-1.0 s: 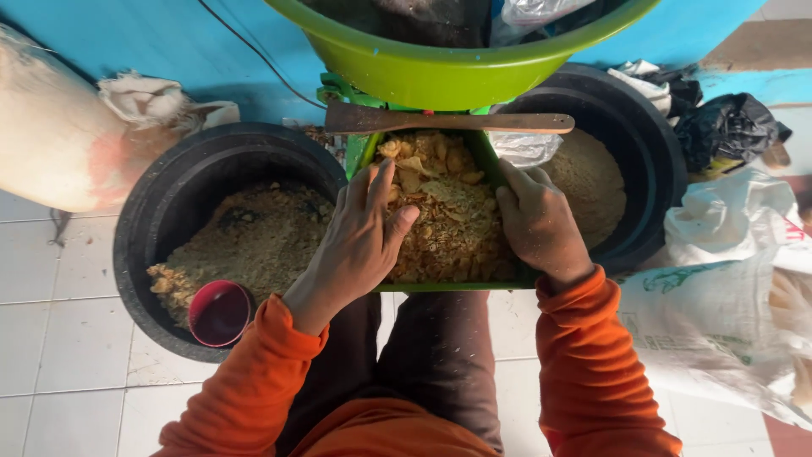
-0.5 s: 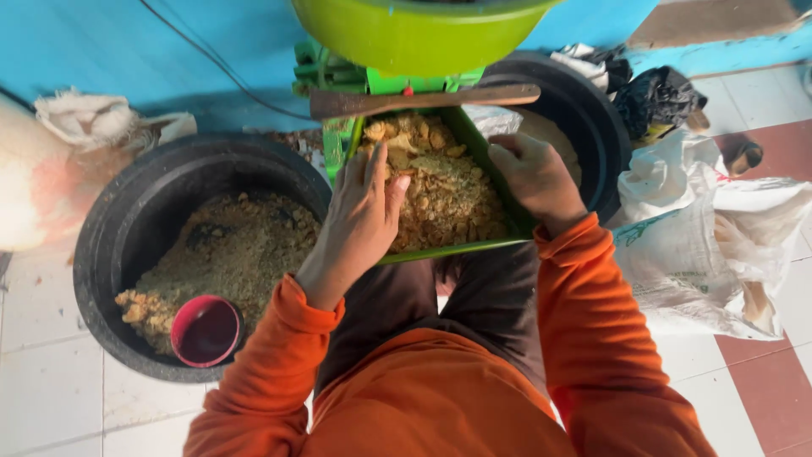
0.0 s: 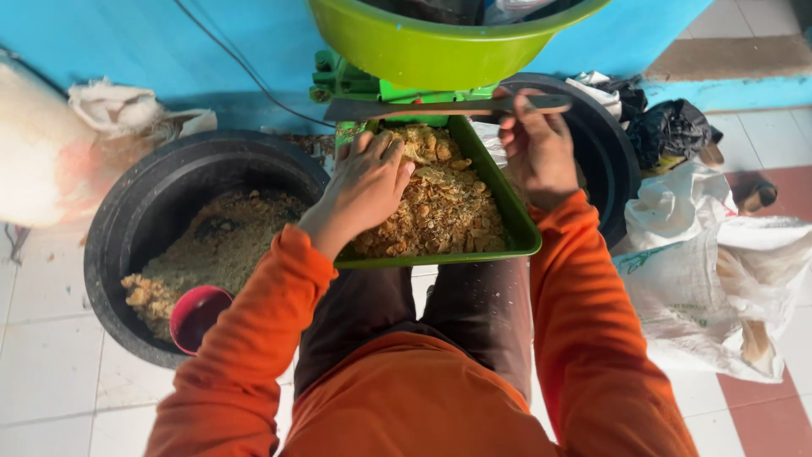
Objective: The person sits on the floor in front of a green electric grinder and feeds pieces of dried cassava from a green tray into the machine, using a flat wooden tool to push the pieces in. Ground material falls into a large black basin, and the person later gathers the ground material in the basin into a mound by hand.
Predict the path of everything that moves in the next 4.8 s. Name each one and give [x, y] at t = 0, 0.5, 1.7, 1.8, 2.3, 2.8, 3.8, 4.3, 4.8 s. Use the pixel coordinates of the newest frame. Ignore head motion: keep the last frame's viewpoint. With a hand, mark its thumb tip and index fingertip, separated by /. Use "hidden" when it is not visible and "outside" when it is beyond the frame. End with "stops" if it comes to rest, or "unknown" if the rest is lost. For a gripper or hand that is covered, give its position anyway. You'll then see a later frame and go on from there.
flat wooden spatula: [447, 108] [501, 143] [490, 155] [508, 156] [504, 174] [492, 153] [483, 163] [484, 159] [454, 166]
left hand: [410, 169]/[397, 142] [402, 172]/[399, 147] [382, 126]/[385, 138] [383, 115]/[400, 116] [398, 150]/[397, 143] [393, 206]/[377, 178] [400, 213]/[387, 174] [407, 230]/[394, 194] [400, 212]/[393, 179]
right hand: [524, 87]/[521, 82] [539, 155]/[590, 144] [519, 176]/[564, 170] [544, 182]/[591, 185] [536, 199]/[587, 197] [521, 176]/[565, 176] [539, 200]/[586, 191] [546, 192]/[602, 178] [477, 228]/[502, 220]

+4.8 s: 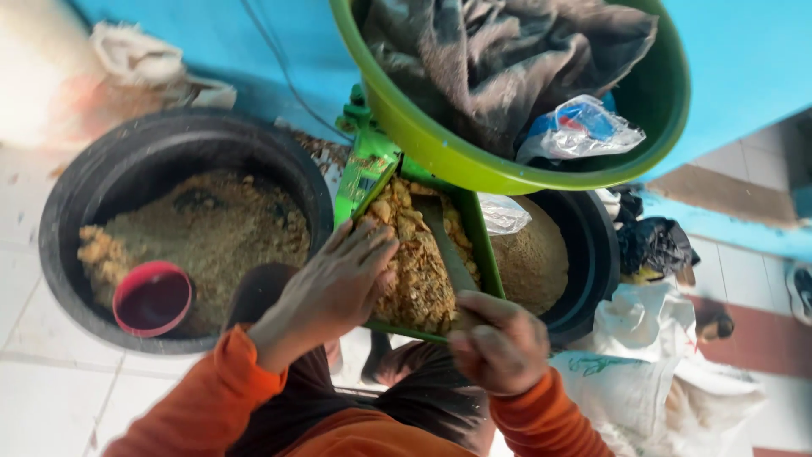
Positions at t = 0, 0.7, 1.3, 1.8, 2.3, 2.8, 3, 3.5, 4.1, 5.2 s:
flat wooden spatula: [454, 264] [473, 264] [475, 266] [457, 253] [502, 304] [497, 287] [507, 306] [494, 277] [507, 298] [471, 272]
pile of dried cassava pieces: [416, 260] [422, 271] [422, 269] [414, 261] [418, 277] [416, 279] [416, 281] [415, 280] [412, 276] [402, 269]
left hand: [388, 276]/[391, 239] [392, 278]/[384, 234] [394, 281]/[384, 238] [395, 286]/[385, 242] [407, 230]/[423, 214] [402, 214]/[414, 213] [396, 217]/[415, 217] [395, 214]/[404, 218] [393, 201]/[423, 180] [387, 200]/[386, 205]
right hand: [458, 326]/[484, 328] [497, 296]/[526, 298] [510, 306]/[541, 308] [464, 300]/[487, 305] [542, 367]/[572, 375] [521, 340]/[559, 344] [527, 344]/[567, 355] [511, 304]/[543, 310] [531, 342]/[559, 350] [480, 307]/[496, 313]

